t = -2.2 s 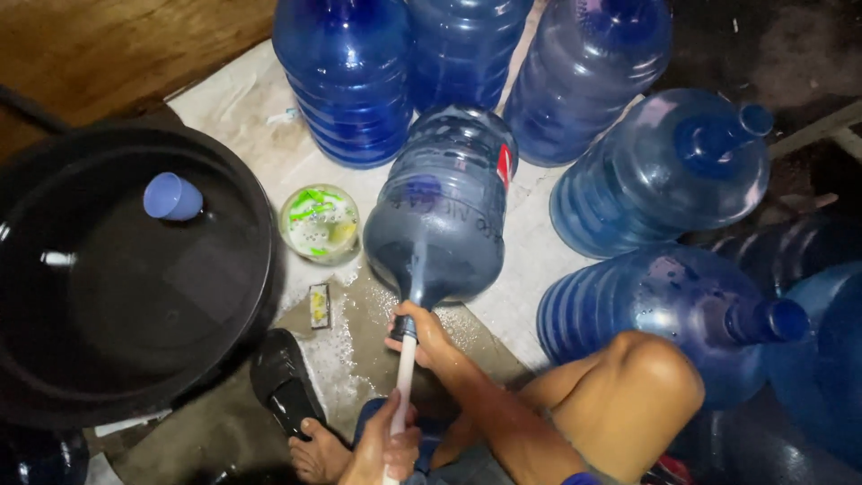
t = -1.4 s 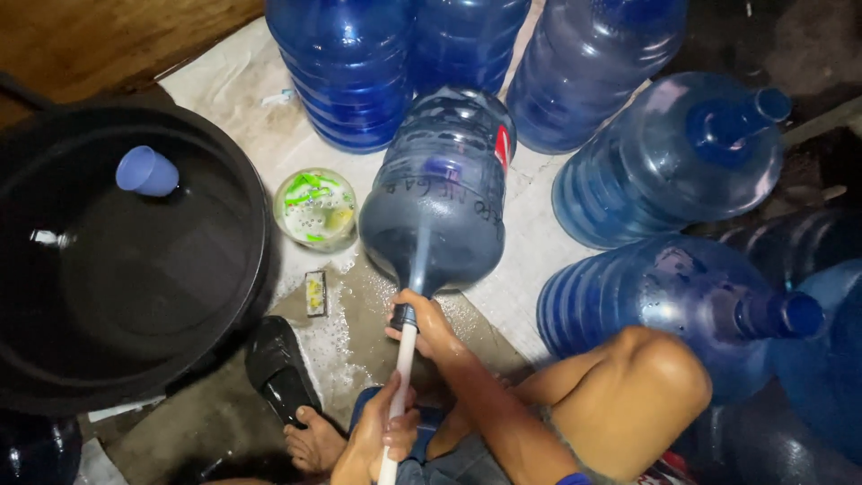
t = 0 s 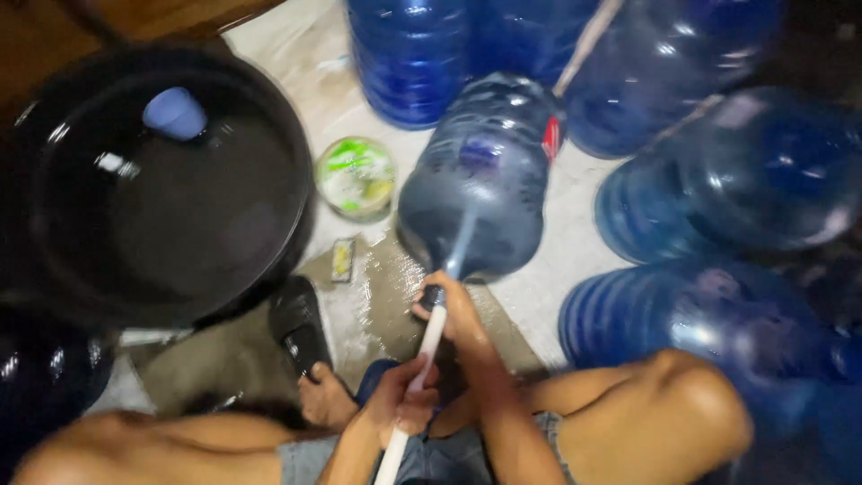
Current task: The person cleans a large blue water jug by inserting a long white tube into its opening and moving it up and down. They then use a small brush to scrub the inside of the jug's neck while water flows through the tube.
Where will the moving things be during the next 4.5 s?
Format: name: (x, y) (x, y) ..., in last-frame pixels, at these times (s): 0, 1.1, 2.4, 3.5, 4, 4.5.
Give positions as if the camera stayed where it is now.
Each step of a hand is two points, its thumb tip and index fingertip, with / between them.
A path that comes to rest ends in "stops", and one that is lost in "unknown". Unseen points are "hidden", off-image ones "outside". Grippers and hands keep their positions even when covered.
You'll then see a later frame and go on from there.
long white tube: (430, 344) (406, 326) (419, 339) (412, 343) (413, 326) (410, 334)
left hand: (426, 358)/(422, 381) (396, 353)/(398, 378) (413, 357)/(410, 379) (406, 393)/(395, 367) (417, 333)/(411, 341) (402, 341)/(404, 384)
right hand: (426, 279)/(425, 284) (415, 270)/(410, 281) (418, 278)/(415, 281) (414, 276)/(414, 281) (411, 278)/(407, 286) (417, 276)/(415, 280)

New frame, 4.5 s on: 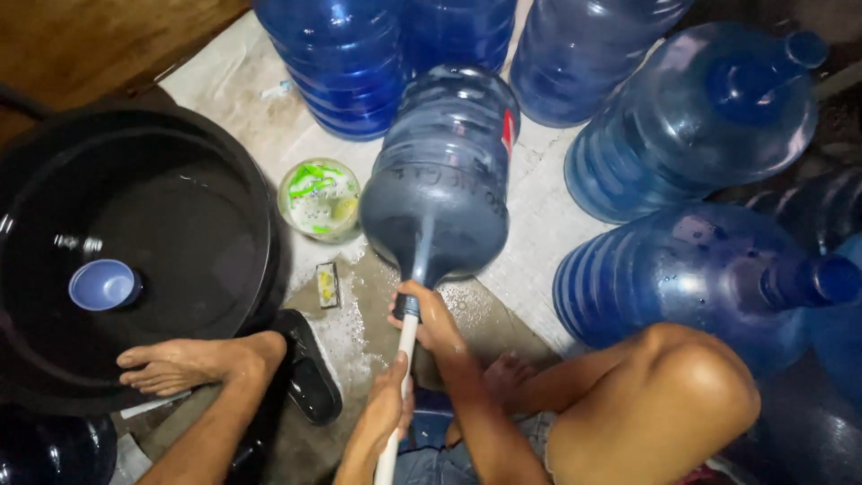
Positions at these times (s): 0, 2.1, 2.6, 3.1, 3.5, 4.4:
left hand: (399, 360)/(409, 403) (395, 405)/(401, 450) (388, 401)/(402, 435) (416, 369)/(403, 347) (407, 328)/(408, 365) (404, 343)/(409, 372)
right hand: (399, 292)/(399, 296) (412, 282)/(404, 279) (408, 286)/(403, 285) stops

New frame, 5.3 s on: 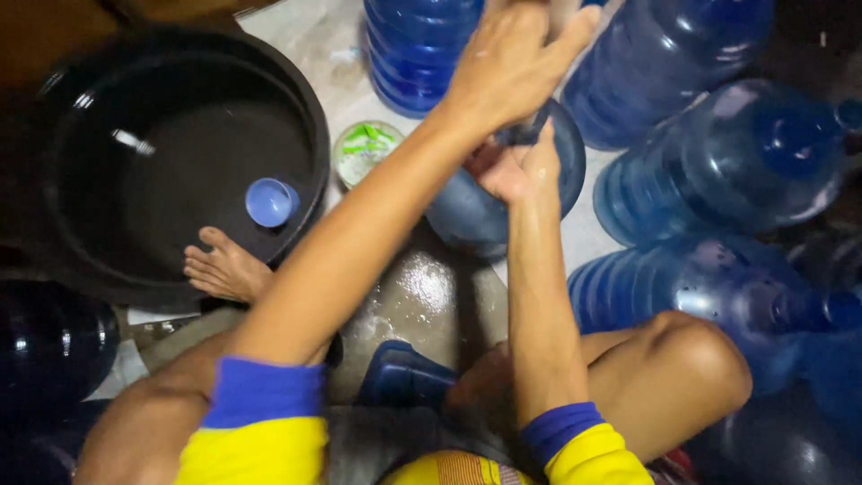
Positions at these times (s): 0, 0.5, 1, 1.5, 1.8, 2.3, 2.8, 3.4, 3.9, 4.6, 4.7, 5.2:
grey-blue water jug with red label: (496, 195) (507, 165) (520, 162) (525, 158) (522, 155) (508, 156) (525, 159) (547, 155) (536, 166) (525, 175) (521, 173) (517, 181)
long white tube: (559, 27) (578, 52) (591, 69) (609, 48) (624, 41) (609, 29) outside outside (623, 1) (641, 37) (634, 33) (610, 56)
left hand: (594, 18)/(560, 20) (578, 93)/(553, 59) (586, 108)/(568, 74) (589, 116)/(561, 85) (589, 126)/(600, 81) (574, 134)/(565, 90) (577, 136)/(577, 86) (597, 126)/(598, 82) (586, 135)/(583, 101) (565, 152)/(561, 119) (567, 151)/(559, 116) (568, 160)/(573, 116)

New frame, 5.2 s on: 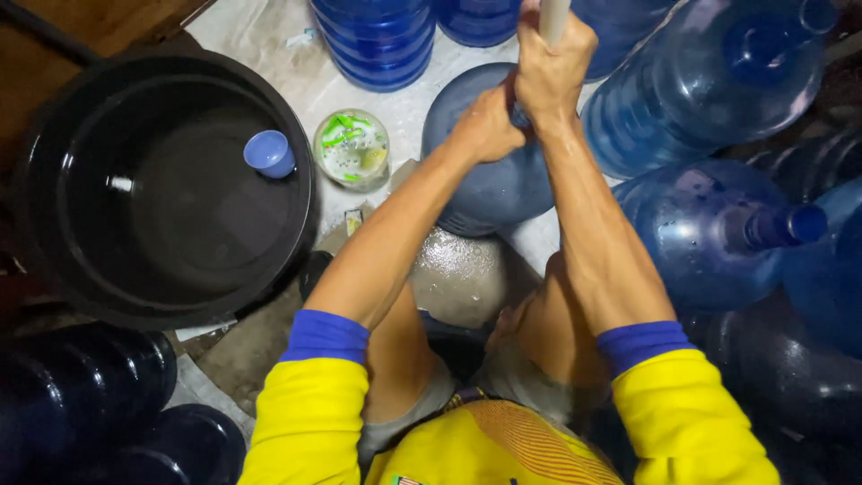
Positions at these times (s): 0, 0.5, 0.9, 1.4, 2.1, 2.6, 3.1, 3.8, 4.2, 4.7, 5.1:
long white tube: (554, 27) (554, 14) (536, 9) (566, 9) (544, 0) (522, 7) (504, 9) (558, 2) outside outside (551, 8)
left hand: (537, 125)/(534, 80) (530, 112)/(518, 77) (519, 116)/(522, 104) (535, 105)/(528, 81) (529, 115)/(522, 93) (506, 116)/(504, 99) (511, 115)/(502, 100) (528, 105)/(516, 86) (528, 99)/(520, 81) (511, 108)/(511, 106) (521, 104)/(517, 78)
right hand: (531, 4)/(541, 42) (513, 6)/(528, 50) (503, 12)/(520, 56) outside/(538, 47) (509, 21)/(526, 57) (485, 7)/(510, 47) (480, 9)/(493, 43) outside/(529, 43) (514, 0)/(533, 46) outside/(499, 20) outside/(520, 34)

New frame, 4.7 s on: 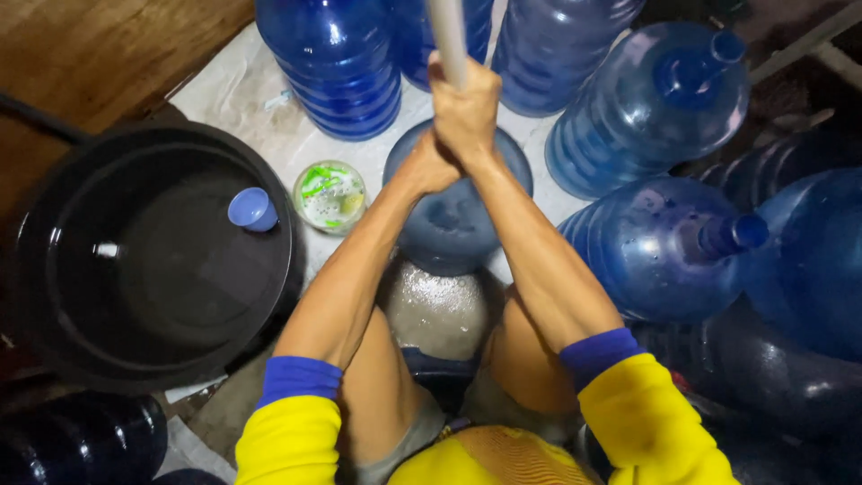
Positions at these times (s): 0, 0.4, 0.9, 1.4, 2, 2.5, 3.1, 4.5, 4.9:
grey-blue water jug with red label: (455, 197) (451, 189) (458, 204) (449, 197) (452, 198) (456, 206) (456, 200) (455, 189) (444, 179)
long white tube: (453, 51) (481, 71) (469, 71) (468, 78) (476, 73) (508, 60) (503, 68) (467, 46) (474, 59)
left hand: (465, 154)/(465, 152) (473, 150)/(468, 127) (468, 170)/(469, 145) (481, 164)/(477, 144) (497, 137)/(477, 105) (488, 170)/(488, 124) (478, 163)/(468, 127) (483, 158)/(466, 123) (369, 159)/(358, 149)
right hand: (436, 66)/(438, 84) (440, 61)/(458, 94) (449, 71)/(466, 104) (443, 87)/(466, 110) (448, 83)/(467, 110) (459, 67)/(476, 102) (448, 60)/(474, 100) (441, 72)/(452, 97) (438, 102)/(469, 111)

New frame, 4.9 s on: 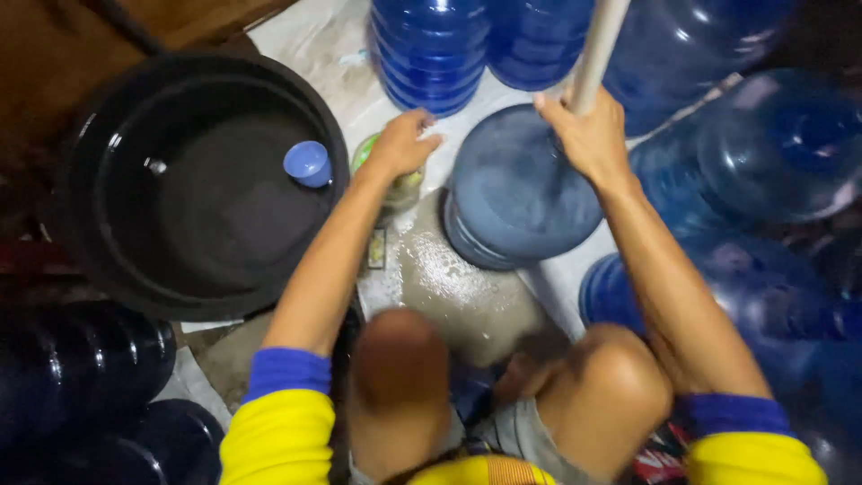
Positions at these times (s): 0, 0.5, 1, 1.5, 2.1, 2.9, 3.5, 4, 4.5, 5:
grey-blue water jug with red label: (521, 187) (509, 179) (512, 183) (509, 187) (514, 187) (522, 190) (523, 188) (523, 186) (530, 186) (543, 185)
long white tube: (591, 70) (583, 69) (606, 75) (604, 86) (600, 89) (585, 92) (579, 94) (585, 91) (576, 85) (569, 83)
small rectangular scrubbing sponge: (376, 248) (371, 238) (377, 248) (329, 233) (384, 185) (498, 189) (457, 152) (497, 225) (504, 165) (535, 217)
left hand: (439, 148)/(429, 136) (384, 244)/(372, 240) (383, 262)/(365, 250) (348, 251)/(331, 242) (399, 198)/(393, 189) (491, 222)/(494, 194) (441, 188)/(448, 165) (474, 248)/(473, 211) (473, 194)/(492, 177) (499, 245)/(523, 217)
right hand: (538, 107)/(568, 123) (536, 92)/(549, 105) (539, 110)/(547, 118) (538, 119)/(551, 123) (540, 122)/(554, 124) (536, 131)/(548, 130) (543, 131)/(552, 128) (543, 132)/(552, 130) (539, 126)/(551, 127) (523, 244)/(530, 214)

